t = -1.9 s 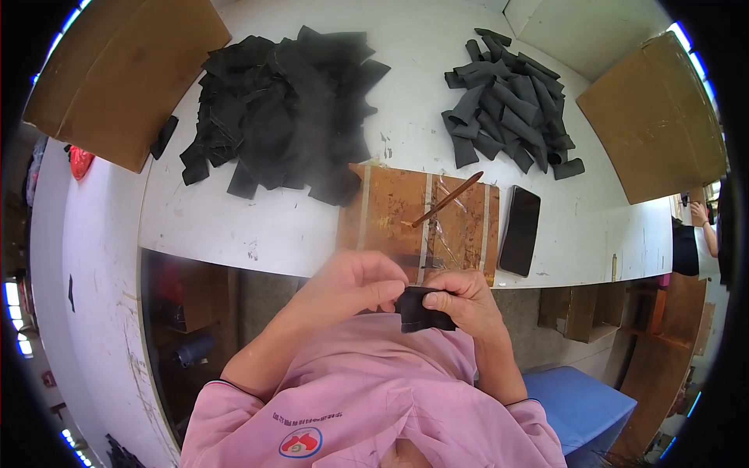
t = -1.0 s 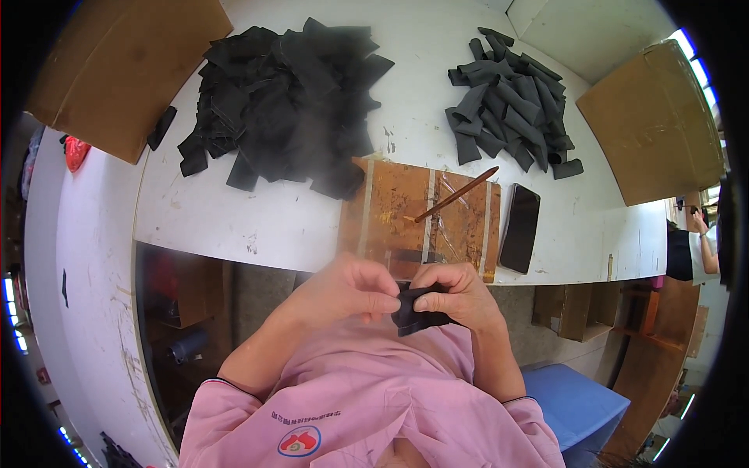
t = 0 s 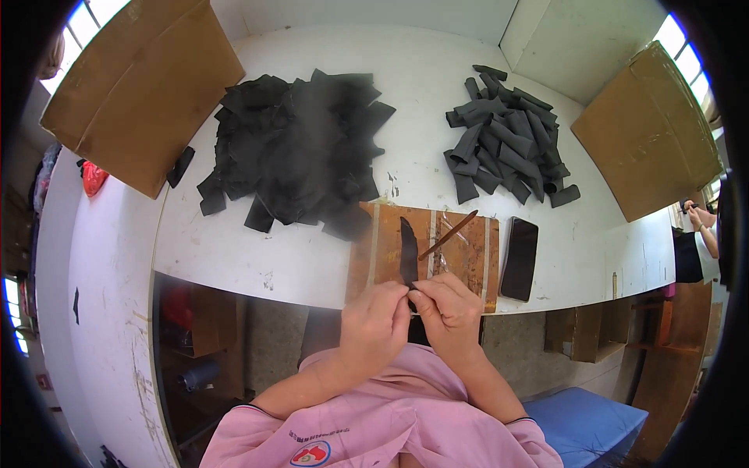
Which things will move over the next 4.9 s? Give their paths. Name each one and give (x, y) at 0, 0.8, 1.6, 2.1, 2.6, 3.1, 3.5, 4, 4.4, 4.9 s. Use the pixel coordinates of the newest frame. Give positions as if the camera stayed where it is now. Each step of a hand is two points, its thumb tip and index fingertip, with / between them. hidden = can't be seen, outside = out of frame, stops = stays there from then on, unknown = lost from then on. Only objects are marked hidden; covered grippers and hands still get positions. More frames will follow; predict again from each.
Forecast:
dark fabric sleeve: (408, 257) (416, 273) (450, 275) (436, 213) (435, 224) (448, 231) (439, 231) (447, 235) (459, 234) (428, 222)
left hand: (398, 295)/(402, 290) (398, 284)/(400, 267) (439, 276)/(440, 244) (416, 200)/(440, 184) (412, 212)/(434, 190) (439, 235)/(447, 217) (437, 244)/(437, 223) (469, 241)/(471, 234) (471, 247)/(470, 239) (415, 205)/(422, 202)
right hand: (410, 301)/(415, 287) (426, 287)/(422, 294) (470, 251)/(468, 261) (458, 195)/(459, 221) (457, 208)/(454, 229) (450, 224)/(442, 233) (433, 251)/(448, 246) (446, 250)/(448, 235) (436, 252)/(436, 246) (438, 250)/(456, 251)

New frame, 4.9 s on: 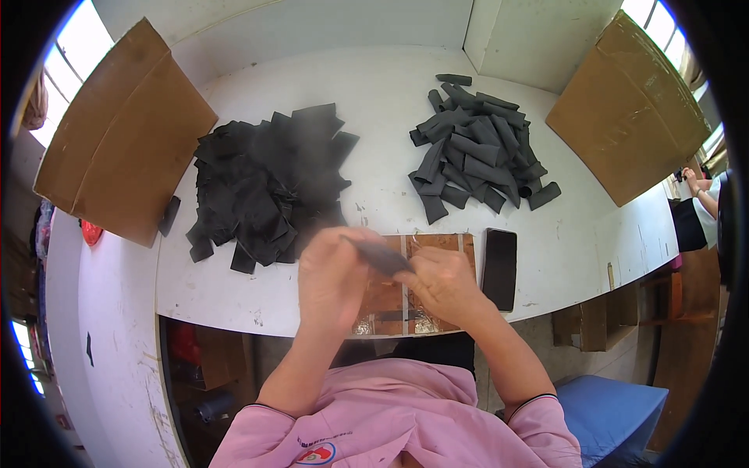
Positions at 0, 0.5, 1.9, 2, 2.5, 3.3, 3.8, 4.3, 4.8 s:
dark fabric sleeve: (382, 256) (408, 226) (545, 140) stops
dark fabric sleeve: hidden hidden (377, 304) (388, 307) (421, 303) (403, 307) (376, 296) (372, 277) (383, 332)
left hand: (352, 251)/(363, 245) (376, 240)/(375, 237) (366, 290)/(375, 287) (371, 299)/(381, 293) (375, 302)/(371, 302) (392, 311)/(388, 312) (381, 313)/(381, 314) (379, 308)/(374, 292) (375, 336)/(382, 307)
right hand: (400, 279)/(420, 277) (408, 252)/(421, 265) (379, 314)/(390, 300) (389, 311)/(400, 301) (422, 300)/(425, 291) (407, 309)/(413, 301) (396, 321)/(399, 305) (394, 308)/(395, 308) (388, 307)/(387, 316)

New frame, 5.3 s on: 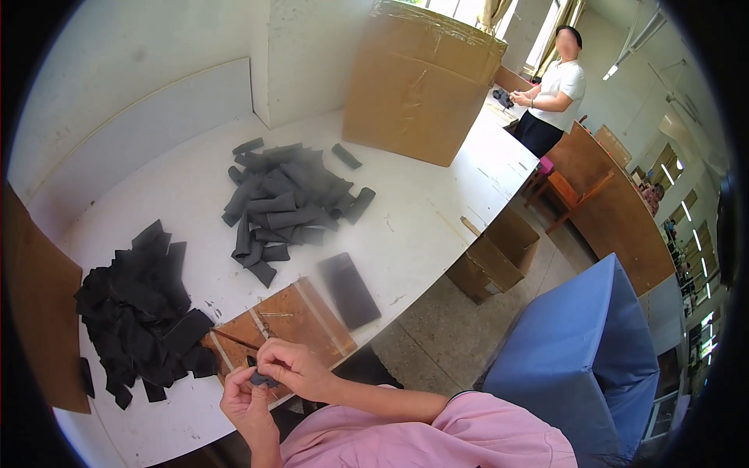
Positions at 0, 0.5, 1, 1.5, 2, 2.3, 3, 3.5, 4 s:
dark fabric sleeve: (262, 376) (262, 398) (235, 383) (245, 325) (225, 323) (244, 330) (236, 326) (249, 317) (254, 318)
left hand: (260, 378)/(251, 370) (251, 408)/(247, 391) (214, 382)/(217, 360) (218, 335)/(220, 322) (204, 343)/(205, 320) (225, 337)/(223, 323) (198, 349)/(203, 344) (242, 329)/(237, 325) (254, 328)/(248, 326)
right hand: (263, 370)/(267, 369) (259, 379)/(264, 388) (237, 357)/(247, 362) (241, 316)/(247, 331) (226, 319)/(239, 333) (240, 322)/(249, 335) (244, 349)/(259, 336) (247, 345)/(254, 338) (251, 344)/(262, 342)

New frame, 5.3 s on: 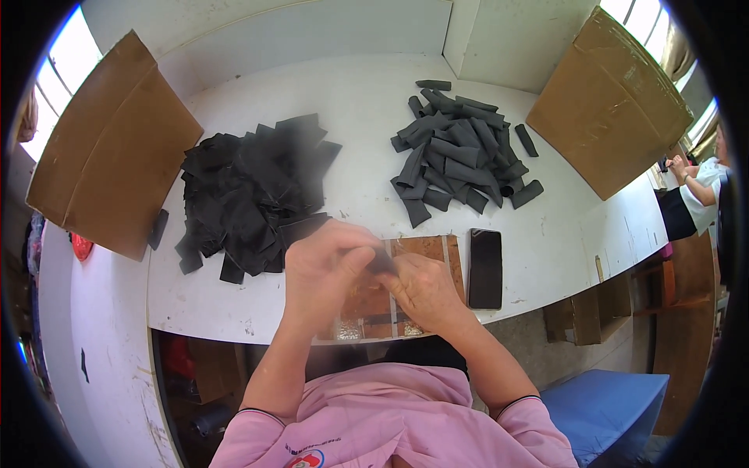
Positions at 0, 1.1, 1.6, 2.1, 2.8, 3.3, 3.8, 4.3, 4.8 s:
dark fabric sleeve: (379, 260) (449, 223) stops
dark fabric sleeve: hidden (305, 260) (373, 324) (381, 321) (362, 328) (350, 293) (362, 293) (380, 355) (384, 298)
left hand: (374, 255)/(373, 247) (317, 288)/(319, 281) (358, 347)/(359, 330) (365, 326)/(365, 326) (358, 329)/(355, 326) (361, 320)/(355, 311) (354, 317)/(351, 303) (374, 368)/(393, 323) (382, 314)/(377, 297)
right hand: (377, 279)/(396, 278) (393, 301)/(386, 311) (375, 312)/(376, 317) (377, 324)/(384, 319) (364, 354)/(370, 320) (384, 319)/(381, 311) (374, 327)/(377, 332) (394, 326)/(390, 334) (397, 296)/(402, 295)

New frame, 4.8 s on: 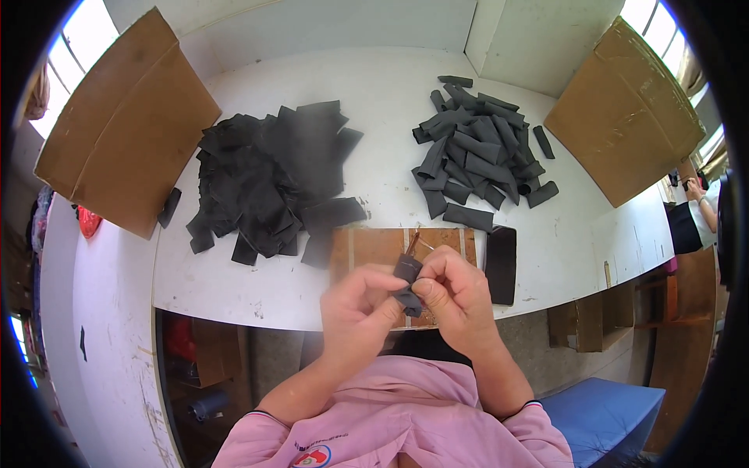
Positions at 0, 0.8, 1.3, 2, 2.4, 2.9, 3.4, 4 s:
dark fabric sleeve: (407, 284) (389, 241) (401, 248) (413, 248) (422, 256) (412, 252) (403, 256) (383, 243)
left hand: (405, 300)/(401, 283) (368, 232)/(384, 221) (387, 250)/(392, 238) (424, 255)/(423, 251) (419, 247)/(419, 238) (416, 242)/(416, 235) (408, 243)/(413, 233) (343, 230)/(360, 228)
right hand: (420, 283)/(425, 283) (402, 236)/(404, 253) (408, 264)/(418, 240) (404, 268)/(405, 269) (432, 269)/(437, 239) (602, 387)/(589, 247) (528, 376)/(543, 293) (399, 270)/(412, 258)

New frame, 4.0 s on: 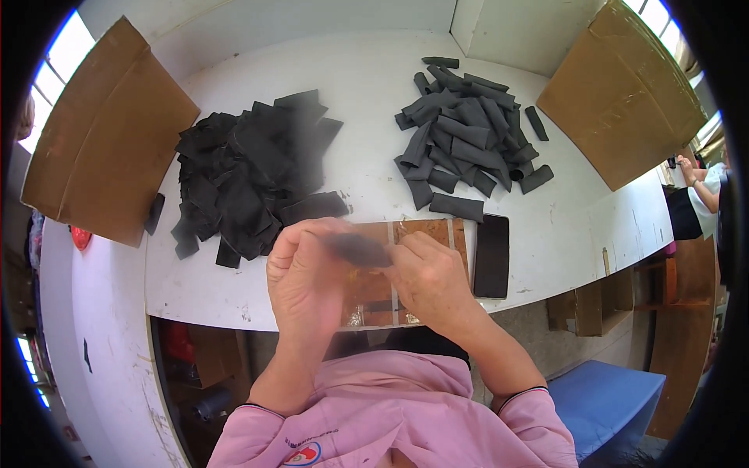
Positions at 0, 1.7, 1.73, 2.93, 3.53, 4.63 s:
dark fabric sleeve: hidden (335, 300) (334, 297) (374, 298) (385, 291) (393, 310)
left hand: (306, 242)/(326, 238) (349, 298)/(338, 274) (353, 301)/(342, 275) (324, 280)/(331, 279) (346, 302)/(336, 291) (388, 306)/(383, 305)
right hand: (379, 273)/(393, 260) (362, 304)/(365, 296) (365, 303)/(367, 293) (384, 303)/(379, 299) (390, 290)/(398, 292) (392, 312)/(399, 304)

